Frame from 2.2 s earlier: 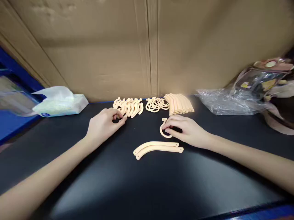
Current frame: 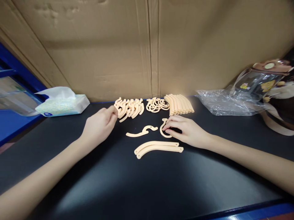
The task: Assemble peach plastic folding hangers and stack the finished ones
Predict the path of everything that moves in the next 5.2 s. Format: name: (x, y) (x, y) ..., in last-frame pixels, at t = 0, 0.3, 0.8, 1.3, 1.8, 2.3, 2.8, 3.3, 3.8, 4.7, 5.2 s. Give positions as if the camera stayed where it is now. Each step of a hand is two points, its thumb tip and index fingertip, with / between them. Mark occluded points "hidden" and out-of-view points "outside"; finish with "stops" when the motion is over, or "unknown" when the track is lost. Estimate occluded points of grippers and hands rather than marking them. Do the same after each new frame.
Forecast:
notched peach hanger extension: hidden hidden (117, 113) (117, 112) (145, 120) (143, 134) (142, 132) (142, 130) (142, 127) stops
left hand: (115, 115)/(115, 119) (124, 115)/(118, 117) (123, 116)/(117, 118) (120, 109)/(119, 113) (133, 126)/(132, 124) (132, 137)/(129, 138) (131, 136)/(130, 135) (136, 133)/(140, 127) (137, 133)/(141, 132) (150, 159)/(144, 154) (149, 155)/(145, 154)
right hand: (168, 130)/(163, 133) (168, 130)/(163, 133) (168, 130)/(163, 133) (168, 130)/(164, 133) (168, 130)/(164, 132) (169, 129)/(165, 131) (165, 144)/(156, 133) (166, 144)/(156, 133) (167, 132)/(159, 128) (174, 125)/(163, 122) (171, 124)/(164, 123)

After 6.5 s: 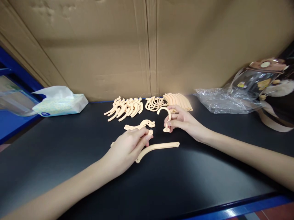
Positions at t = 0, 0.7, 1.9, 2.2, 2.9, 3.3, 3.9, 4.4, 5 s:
peach plastic hanger hook: (168, 114) (165, 114) (165, 115) (165, 115) (164, 117) (164, 116) (151, 112) (142, 113) (147, 118)
long peach hanger arm: (131, 139) (140, 138) (139, 138) (138, 138) (138, 138) (137, 139) (139, 140) (126, 149) (126, 154)
long peach hanger arm: (156, 146) (156, 146) (156, 146) (156, 146) (156, 146) (156, 146) (161, 143) (167, 135) (166, 135)
left hand: (151, 135)/(147, 146) (154, 140)/(152, 145) (154, 141)/(155, 137) (153, 140)/(155, 136) (153, 139)/(154, 137) (151, 138)/(153, 139) (156, 133)/(155, 126) (143, 125)/(150, 124) (149, 131)/(155, 133)
right hand: (166, 123)/(165, 110) (164, 127)/(161, 125) (162, 129)/(161, 131) (161, 128)/(161, 131) (160, 129)/(160, 132) (161, 129)/(158, 129) (160, 145)/(159, 145) (162, 137)/(166, 138) (160, 140)/(166, 137)

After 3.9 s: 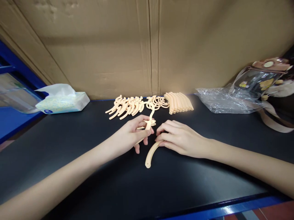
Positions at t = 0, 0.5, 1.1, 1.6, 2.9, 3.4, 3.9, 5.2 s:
peach plastic hanger hook: (152, 111) (144, 111) (148, 116) (151, 117) (159, 119) (161, 122) (162, 124) (165, 117)
long peach hanger arm: (140, 138) (127, 147) (128, 152) (129, 152) (127, 145) (127, 144) (126, 142) (156, 141)
long peach hanger arm: (162, 142) (167, 134) (167, 134) (167, 136) (170, 141) (169, 141) (171, 134) (166, 115)
left hand: (157, 131)/(155, 125) (144, 123)/(151, 123) (150, 129)/(156, 131) (153, 134)/(155, 140) (153, 136)/(147, 150) (150, 139)/(146, 151) (155, 146)/(143, 149) (153, 143)/(155, 139)
right hand: (160, 144)/(159, 143) (162, 136)/(166, 137) (161, 138)/(166, 136) (161, 141)/(166, 138) (158, 145)/(176, 146) (158, 146)/(179, 146) (159, 138)/(169, 130) (173, 122)/(168, 124)

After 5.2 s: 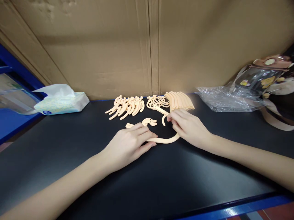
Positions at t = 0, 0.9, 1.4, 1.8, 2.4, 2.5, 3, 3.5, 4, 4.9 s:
peach plastic hanger hook: (166, 116) (167, 122) (168, 122) (170, 119) (170, 117) (170, 117) (170, 117) (167, 119) (166, 123) (165, 124)
long peach hanger arm: (157, 141) (170, 136) (169, 137) (172, 133) (171, 131) (171, 131) (171, 134) (171, 137) (171, 141) (170, 140)
long peach hanger arm: (167, 114) (170, 118) (170, 116) (174, 113) (174, 112) (173, 112) (172, 111) (171, 113) (169, 119) (168, 119)
notched peach hanger extension: (142, 124) (142, 124) (141, 125) (141, 126) (143, 127) (143, 127) (144, 139) (146, 143) (147, 147) (146, 147)
left hand: (155, 143)/(157, 139) (146, 129)/(153, 119) (147, 128)/(147, 123) (144, 129)/(147, 121) (142, 133)/(148, 129) (145, 132)/(149, 129) (153, 139)/(146, 146) (157, 144)/(146, 148) (155, 146)/(146, 150) (155, 145)/(145, 147)
right hand: (175, 121)/(170, 124) (164, 139)/(167, 134) (165, 142)/(170, 140) (166, 135)/(166, 134) (165, 136)/(162, 131) (165, 135)/(161, 130) (165, 138)/(163, 135) (164, 142)/(162, 137) (165, 147)/(161, 142) (164, 145)/(158, 140)

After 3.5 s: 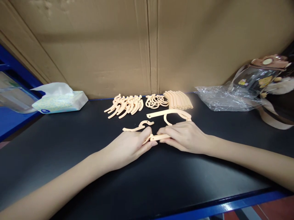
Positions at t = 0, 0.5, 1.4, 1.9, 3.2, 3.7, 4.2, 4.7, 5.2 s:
peach plastic hanger hook: (166, 118) (164, 122) (163, 123) (163, 122) (161, 124) (162, 128) (165, 116) (166, 116) (164, 118)
long peach hanger arm: (170, 135) (169, 139) (168, 139) (169, 138) (165, 136) (165, 139) (161, 138) (161, 145) (160, 146)
long peach hanger arm: (169, 111) (168, 117) (166, 118) (166, 118) (162, 119) (163, 123) (168, 113) (170, 114) (168, 116)
notched peach hanger extension: (144, 141) (145, 145) (145, 145) (144, 145) (140, 145) (128, 141) (148, 120) (153, 131) (157, 138)
left hand: (155, 142)/(144, 146) (154, 144)/(145, 148) (154, 143)/(143, 145) (153, 144)/(142, 146) (150, 143)/(142, 145) (143, 143)/(142, 145) (137, 129)/(149, 131) (143, 139)/(148, 147) (147, 150)/(153, 146)
right hand: (163, 140)/(161, 135) (163, 145)/(159, 140) (162, 143)/(156, 138) (161, 142)/(156, 137) (171, 118)/(173, 122) (168, 124)/(170, 124) (173, 118)/(169, 113) (174, 117)/(169, 112) (172, 118)/(167, 114)

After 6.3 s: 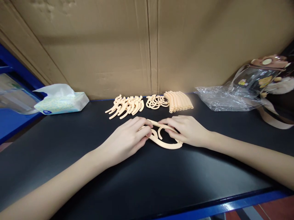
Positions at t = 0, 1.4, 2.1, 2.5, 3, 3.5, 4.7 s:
peach plastic hanger hook: (160, 130) (141, 129) (140, 130) (141, 130) (142, 131) (141, 129) hidden
long peach hanger arm: (162, 144) (136, 122) stops
long peach hanger arm: (165, 126) (143, 135) (139, 135) (140, 134) (143, 139) (142, 138) (143, 141)
notched peach hanger extension: hidden (167, 126) (173, 129) (180, 134) (176, 136) (174, 129) (172, 128)
notched peach hanger extension: (154, 134) (143, 122) (142, 123) (143, 123) (143, 123) (144, 124) hidden
left hand: (147, 136)/(148, 138) (138, 123)/(140, 121) (138, 124)/(139, 125) (148, 134)/(152, 129) (148, 133)/(150, 121) (143, 130)/(146, 122) (153, 145)/(149, 139)
right hand: (167, 130)/(160, 125) (169, 130)/(161, 123) (174, 129)/(170, 124) (176, 146)/(176, 140) (177, 142)/(178, 141) (169, 132)/(173, 134) (168, 129)/(170, 132)

